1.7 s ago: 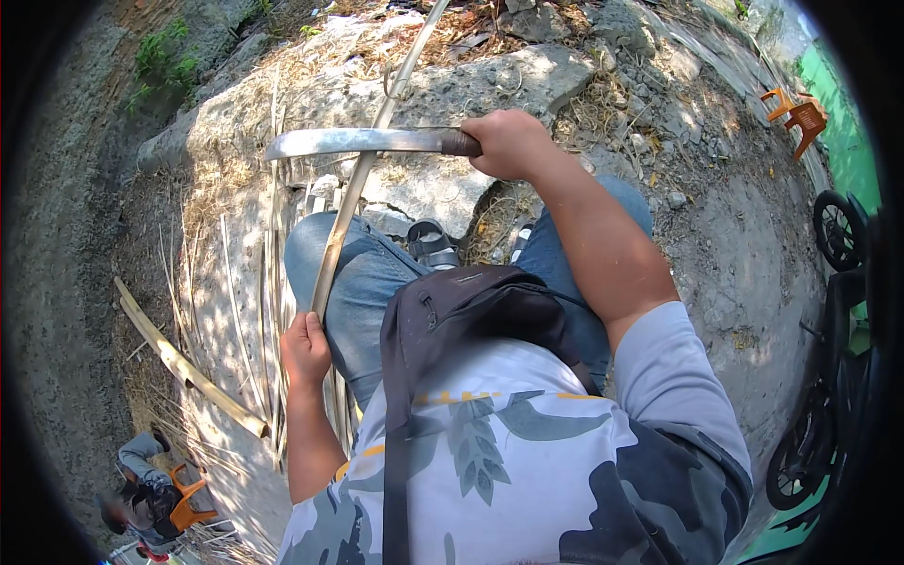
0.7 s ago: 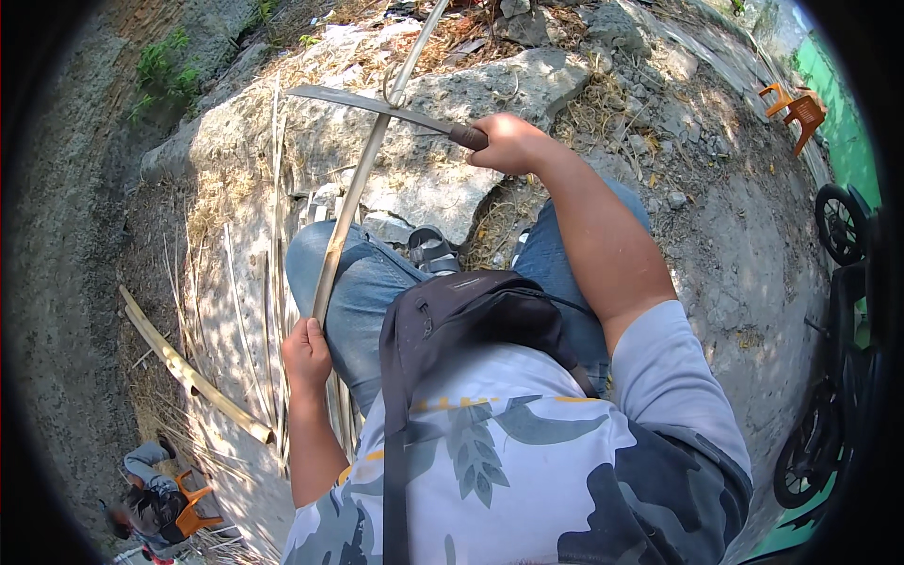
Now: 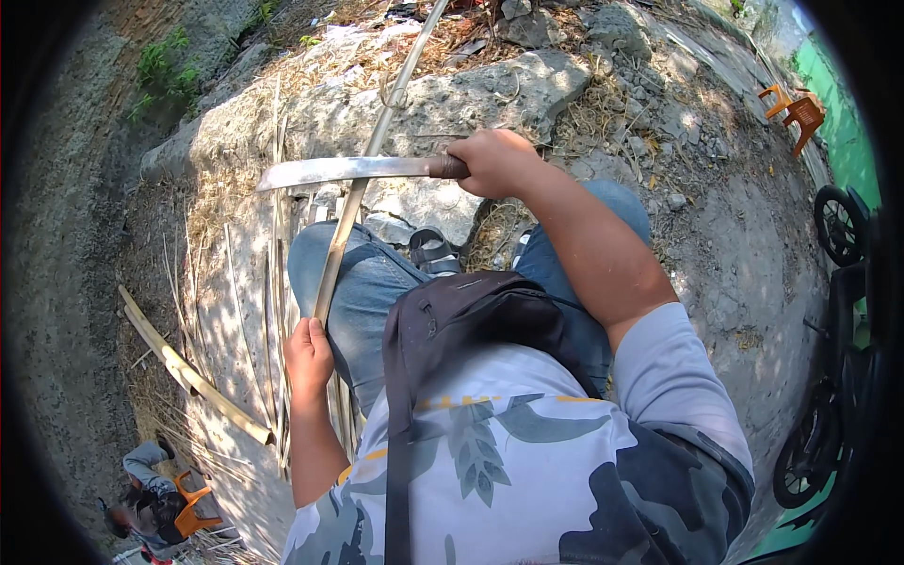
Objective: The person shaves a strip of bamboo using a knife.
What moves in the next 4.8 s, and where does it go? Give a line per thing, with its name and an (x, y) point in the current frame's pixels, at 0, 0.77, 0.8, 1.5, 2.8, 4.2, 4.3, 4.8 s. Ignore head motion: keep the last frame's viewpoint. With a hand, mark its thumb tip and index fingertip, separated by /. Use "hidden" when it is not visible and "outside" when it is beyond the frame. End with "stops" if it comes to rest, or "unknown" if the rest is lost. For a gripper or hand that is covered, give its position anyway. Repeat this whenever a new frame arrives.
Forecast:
machete with dark handle: (363, 167) (383, 106) (384, 106) (377, 139) (358, 217) (355, 204) stops
left hand: (313, 318)/(318, 336) (312, 317)/(316, 335) (312, 317)/(316, 335) (327, 334)/(325, 345) (322, 318)/(317, 343) stops
right hand: (467, 178)/(464, 168) (477, 155)/(479, 144) (477, 155)/(479, 145) (479, 162)/(477, 153) (462, 200)/(451, 189) stops

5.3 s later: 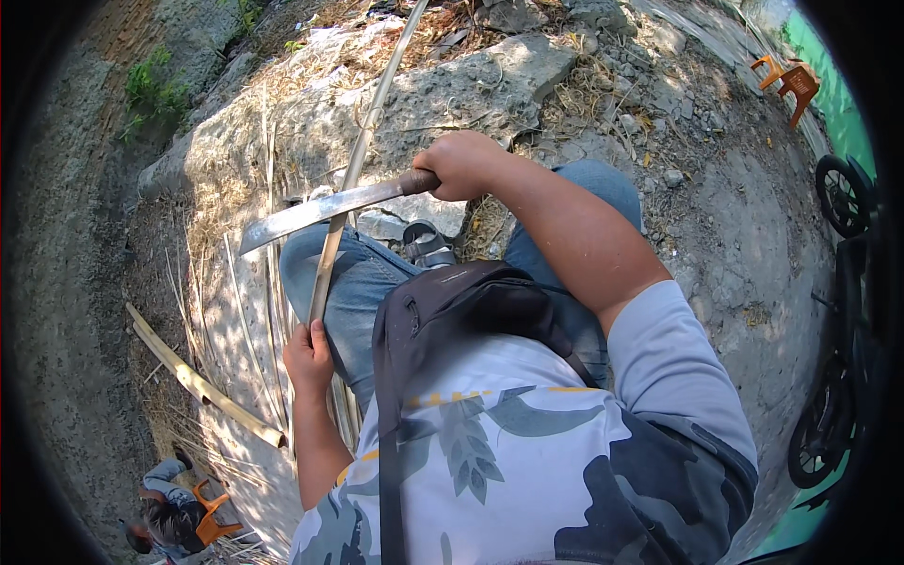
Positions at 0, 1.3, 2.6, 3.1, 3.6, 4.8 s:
machete with dark handle: (339, 203) (349, 154) (350, 151) (341, 209) (340, 186) (346, 144)
right hand: (443, 188)/(434, 181) (450, 162)/(446, 150) (453, 160)/(447, 149) (440, 187)/(434, 180) (445, 177)/(438, 169) (450, 162)/(448, 152)

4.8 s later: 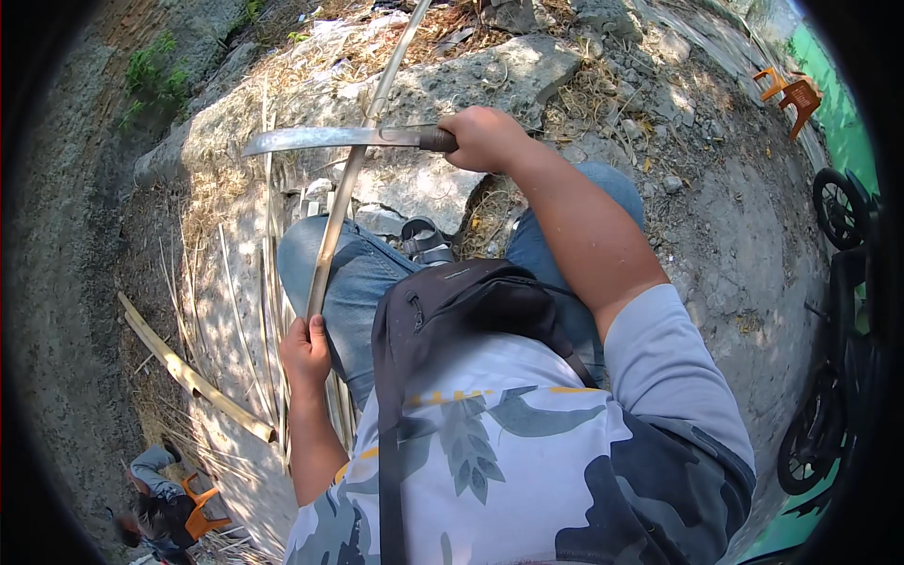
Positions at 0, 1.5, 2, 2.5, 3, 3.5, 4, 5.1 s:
machete with dark handle: (350, 136) (357, 134) (341, 206) (340, 206) (340, 206) (338, 206) (338, 206) (349, 163)
right hand: (455, 159)/(453, 148) (460, 151)/(458, 141) (444, 185)/(437, 177) (444, 186)/(436, 177) (445, 186)/(436, 179) (443, 188)/(435, 179) (438, 188)/(432, 181) (455, 163)/(450, 153)

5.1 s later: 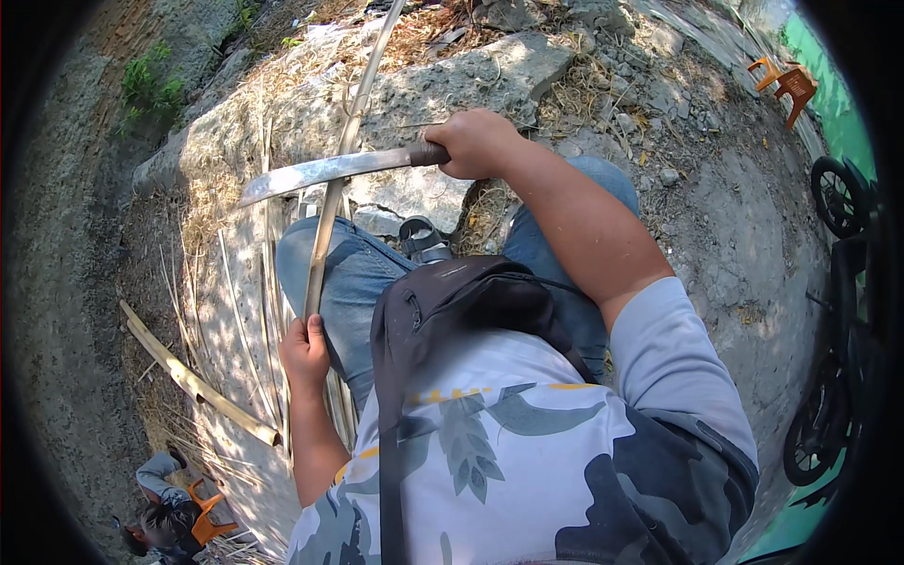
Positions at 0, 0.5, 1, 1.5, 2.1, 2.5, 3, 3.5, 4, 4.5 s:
machete with dark handle: (343, 165) (341, 151) (333, 201) (332, 189) (330, 238) (331, 244) (336, 238) (335, 251) (339, 247) (329, 230)
long bamboo strip: (342, 155) (342, 167) (341, 165) (339, 162) (323, 164) (318, 162) (327, 162) (334, 163) (315, 168) (304, 162)
left hand: (313, 313)/(309, 338) (315, 314)/(309, 340) (314, 314)/(309, 341) (312, 313)/(309, 340) (307, 317)/(311, 340) (307, 319)/(310, 341) (306, 319)/(310, 341) (308, 314)/(313, 337) (282, 325)/(287, 345) (286, 311)/(291, 337)
right hand: (448, 161)/(443, 152) (447, 162)/(440, 153) (436, 181)/(427, 173) (437, 176)/(430, 166) (425, 196)/(418, 185) (427, 201)/(420, 188) (431, 197)/(422, 186) (428, 201)/(419, 191) (434, 199)/(427, 188) (437, 185)/(432, 174)

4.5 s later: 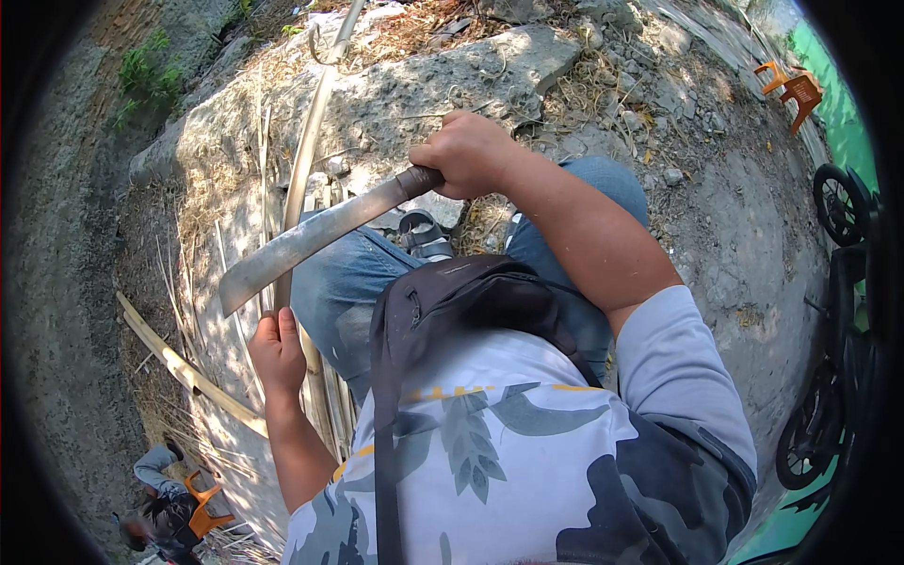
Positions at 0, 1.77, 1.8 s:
machete with dark handle: (329, 226) (326, 207) (327, 221)
long bamboo strip: (304, 155) (350, 143) (353, 142)
left hand: (284, 309)/(289, 335) (299, 328)/(307, 349) (304, 323)/(313, 345)

